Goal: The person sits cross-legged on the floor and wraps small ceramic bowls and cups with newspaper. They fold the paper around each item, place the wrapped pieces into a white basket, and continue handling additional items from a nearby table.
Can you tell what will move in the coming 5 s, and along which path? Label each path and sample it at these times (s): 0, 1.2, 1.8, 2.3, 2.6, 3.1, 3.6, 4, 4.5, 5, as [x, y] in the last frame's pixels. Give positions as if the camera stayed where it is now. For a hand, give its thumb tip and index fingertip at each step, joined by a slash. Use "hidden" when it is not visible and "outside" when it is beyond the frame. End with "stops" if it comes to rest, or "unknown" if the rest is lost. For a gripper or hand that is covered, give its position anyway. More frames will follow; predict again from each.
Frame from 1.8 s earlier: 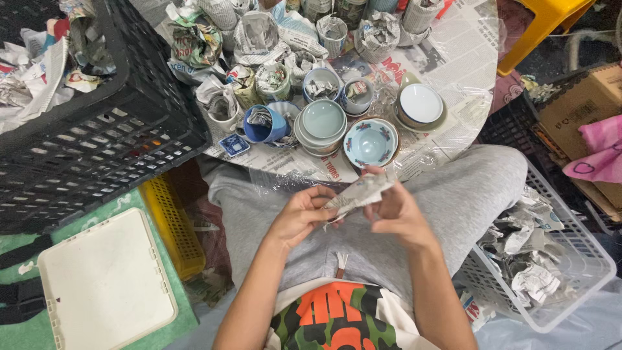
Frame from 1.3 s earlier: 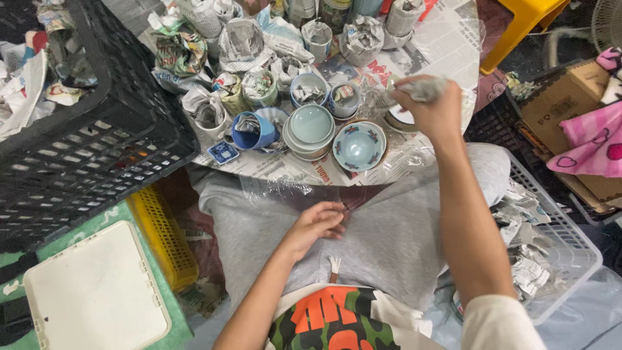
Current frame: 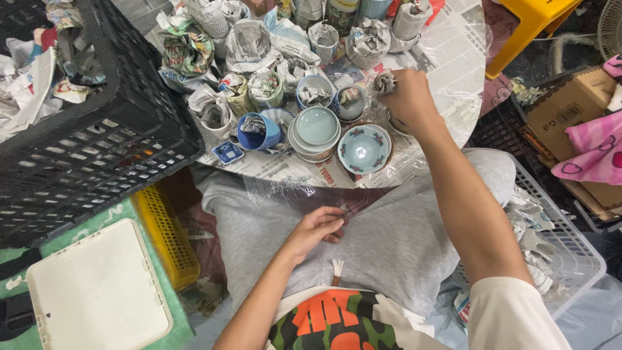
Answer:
crumpled newspaper sheet with blue lettering: [293, 73] [293, 73] [293, 73] [293, 73] [292, 67] [301, 62] [310, 203] stops
left hand: [340, 223]/[343, 213] [341, 223]/[345, 214] [334, 222]/[337, 213] [323, 219]/[328, 212] [322, 219]/[327, 210] [319, 214]/[328, 205] [300, 211]/[314, 194] [308, 217]/[312, 192] [300, 212]/[307, 193] [288, 214]/[303, 189]
right hand: [379, 99]/[384, 81] [375, 105]/[386, 77] [289, 85]/[292, 70] [296, 79]/[301, 68] [286, 69]/[296, 58] [309, 89]/[315, 68] [319, 233]/[314, 215] [311, 242]/[311, 205] [320, 222]/[320, 203] [333, 218]/[335, 210]

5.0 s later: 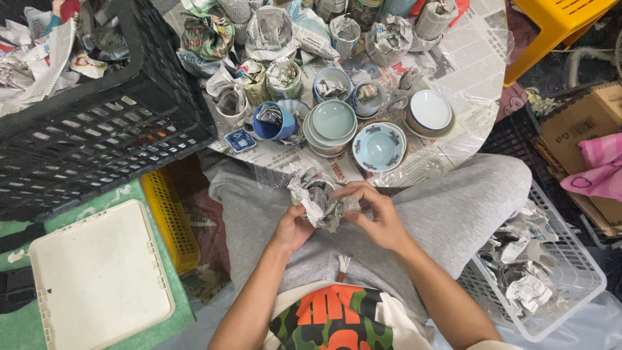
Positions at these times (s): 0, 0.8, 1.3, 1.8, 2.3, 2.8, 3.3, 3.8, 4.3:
small blue-and-white ceramic cup: [319, 196] [305, 197] [325, 196] [324, 194] [318, 192] [312, 190] [315, 205] [305, 200] [324, 199]
crumpled newspaper sheet with blue lettering: [319, 199] [304, 207] [319, 198] [320, 197] [319, 198] [317, 207] [320, 219] [314, 216] [323, 222]
left hand: [302, 207]/[317, 183] [273, 196]/[323, 182] [315, 215]/[322, 189] [303, 201]/[319, 187] [291, 190]/[313, 178] [287, 196]/[306, 173] [285, 194]/[312, 179] [279, 190]/[304, 176] [299, 219]/[313, 175]
right hand: [349, 214]/[352, 206] [340, 235]/[333, 212] [333, 229]/[335, 199] [336, 216]/[336, 205] [344, 241]/[341, 232] [338, 252]/[332, 244] [340, 213]/[341, 211] [331, 225]/[331, 207] [343, 223]/[338, 215]

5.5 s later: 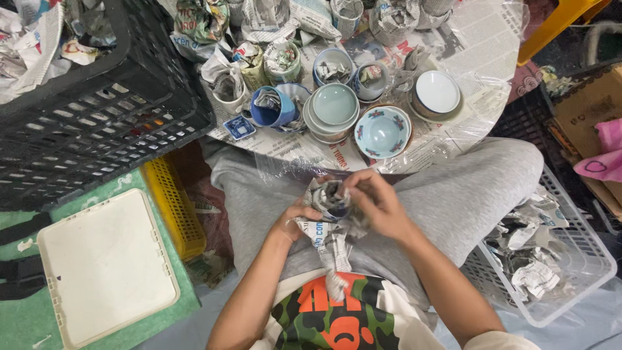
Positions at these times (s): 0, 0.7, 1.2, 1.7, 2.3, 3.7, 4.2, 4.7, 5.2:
small blue-and-white ceramic cup: [332, 199] [336, 217] [333, 209] [330, 199] [340, 203] [454, 140] [440, 134] [447, 135] [447, 135]
crumpled newspaper sheet with blue lettering: [329, 226] [339, 227] [323, 223] [325, 221] [330, 233] [344, 256] [340, 232] [360, 218] [383, 221]
left hand: [315, 215]/[331, 178] [321, 195]/[340, 205] [305, 182]/[328, 184] [304, 184]/[329, 182] [315, 189]/[331, 187] [330, 236]/[315, 227] [324, 216]/[329, 205] [341, 209]/[348, 192] [361, 219]/[362, 174]
right hand: [350, 191]/[349, 185] [405, 149]/[404, 146] [333, 217]/[334, 193] [330, 222]/[340, 180] [341, 235]/[342, 185] [440, 155]/[458, 134] [425, 149]/[458, 127] [392, 207]/[386, 197] [390, 224]/[405, 197]

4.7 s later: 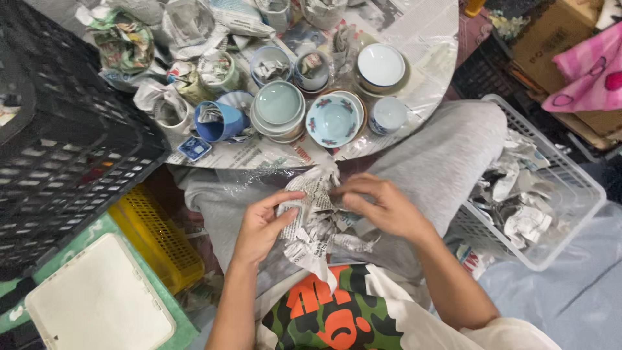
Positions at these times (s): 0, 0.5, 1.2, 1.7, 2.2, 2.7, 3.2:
rolled newspaper bundle: [344, 41] [344, 41] [344, 41] [344, 41] [343, 39] [317, 54] [366, 157]
crumpled newspaper sheet with blue lettering: [316, 219] [338, 217] [343, 204] [332, 220] [332, 228] [332, 228] [332, 206]
left hand: [297, 214]/[300, 196] [313, 222]/[305, 176] [320, 218]/[310, 185] [310, 226]/[315, 219] [297, 238]/[311, 229] [294, 238]/[311, 228] [299, 210]/[324, 200]
right hand: [341, 202]/[336, 191] [346, 218]/[358, 186] [349, 206]/[349, 179] [375, 136]/[368, 118] [336, 52]/[343, 45] [329, 63]/[322, 39] [366, 175]/[358, 161]

